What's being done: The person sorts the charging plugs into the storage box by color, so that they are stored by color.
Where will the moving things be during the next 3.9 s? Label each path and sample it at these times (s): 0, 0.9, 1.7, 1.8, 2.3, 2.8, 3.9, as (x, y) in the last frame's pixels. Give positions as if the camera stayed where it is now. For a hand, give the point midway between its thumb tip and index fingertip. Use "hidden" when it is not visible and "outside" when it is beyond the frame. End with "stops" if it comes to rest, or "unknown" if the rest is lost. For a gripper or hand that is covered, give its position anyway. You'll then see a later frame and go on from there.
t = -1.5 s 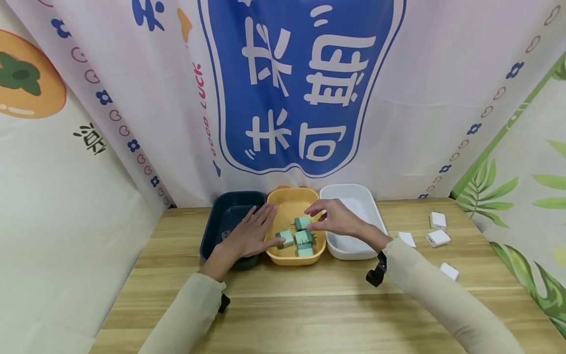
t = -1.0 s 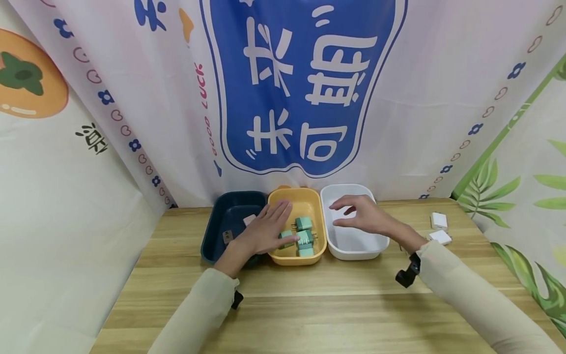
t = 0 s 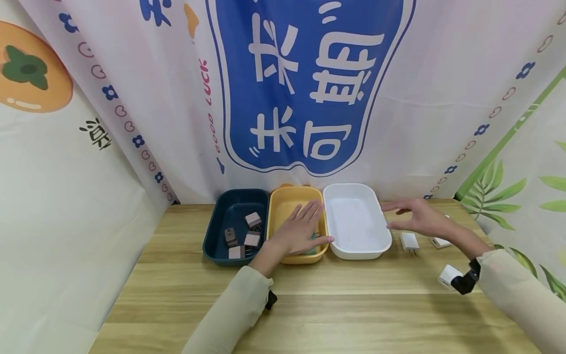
white charging plug: (409, 241) (409, 241) (407, 241) (408, 241) (408, 241) (409, 234) (394, 212)
left hand: (319, 221) (334, 223) unknown
right hand: (376, 218) (399, 234) (398, 242) (398, 243) (398, 243) (399, 236) (385, 214)

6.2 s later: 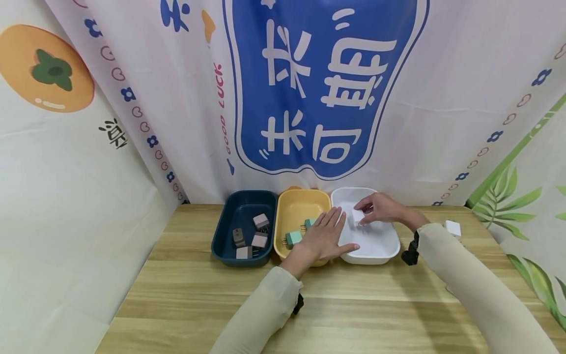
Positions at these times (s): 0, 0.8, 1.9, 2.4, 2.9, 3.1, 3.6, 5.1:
right hand: (349, 217) (353, 211) (385, 215) (400, 227) (414, 245) (420, 251) (435, 267) (446, 286)

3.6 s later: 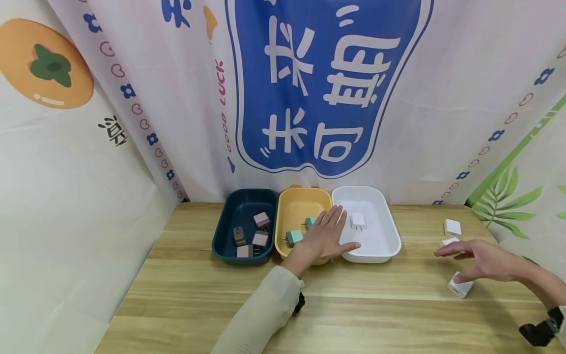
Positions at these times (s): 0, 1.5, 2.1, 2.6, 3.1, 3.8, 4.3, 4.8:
white charging plug: (460, 285) (461, 285) (458, 283) (452, 280) (442, 270) (431, 248) (421, 235) (408, 225)
right hand: (436, 265) (447, 284) (443, 282) (438, 280) (430, 270) (421, 250) (410, 237) (397, 227)

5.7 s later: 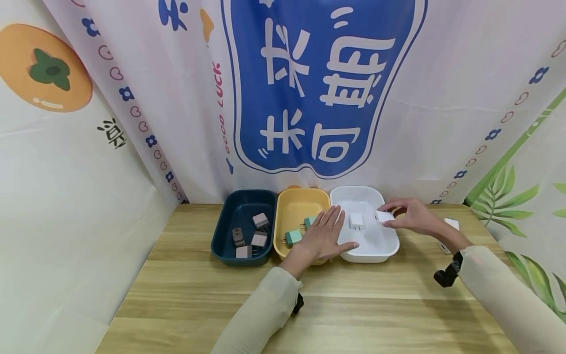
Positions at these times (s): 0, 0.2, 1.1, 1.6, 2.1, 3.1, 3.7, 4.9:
white charging plug: (385, 216) (380, 214) (375, 213) (368, 224) stops
right hand: (372, 219) (369, 218) (363, 215) (364, 214) (370, 211) (393, 213) (407, 220) (431, 238)

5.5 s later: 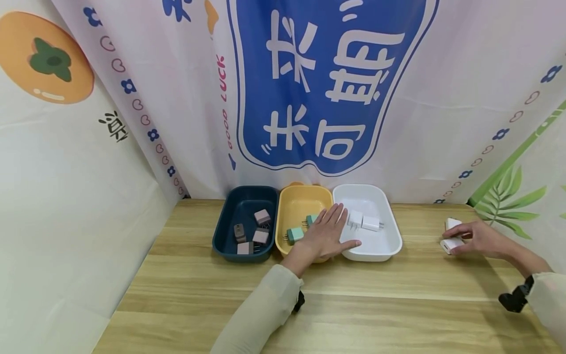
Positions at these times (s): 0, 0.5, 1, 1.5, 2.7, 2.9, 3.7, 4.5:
white charging plug: (453, 245) (454, 246) (454, 247) (448, 239) (423, 225) (417, 221) (399, 218) (380, 224)
right hand: (438, 245) (438, 248) (439, 249) (434, 240) (410, 224) (405, 222) (384, 220) (366, 225)

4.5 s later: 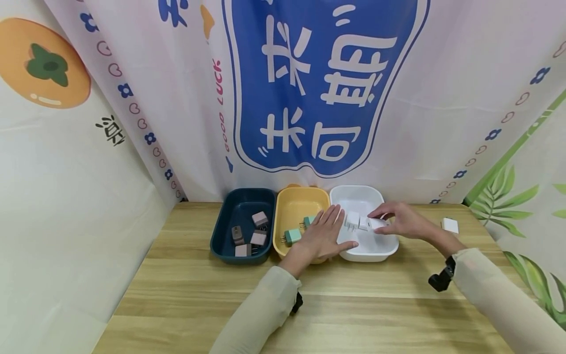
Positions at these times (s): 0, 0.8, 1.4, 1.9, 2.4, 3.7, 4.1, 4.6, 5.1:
white charging plug: (377, 224) (372, 230) (366, 238) stops
right hand: (363, 225) (358, 231) (360, 227) (371, 222) (391, 216) (430, 222) (433, 224) stops

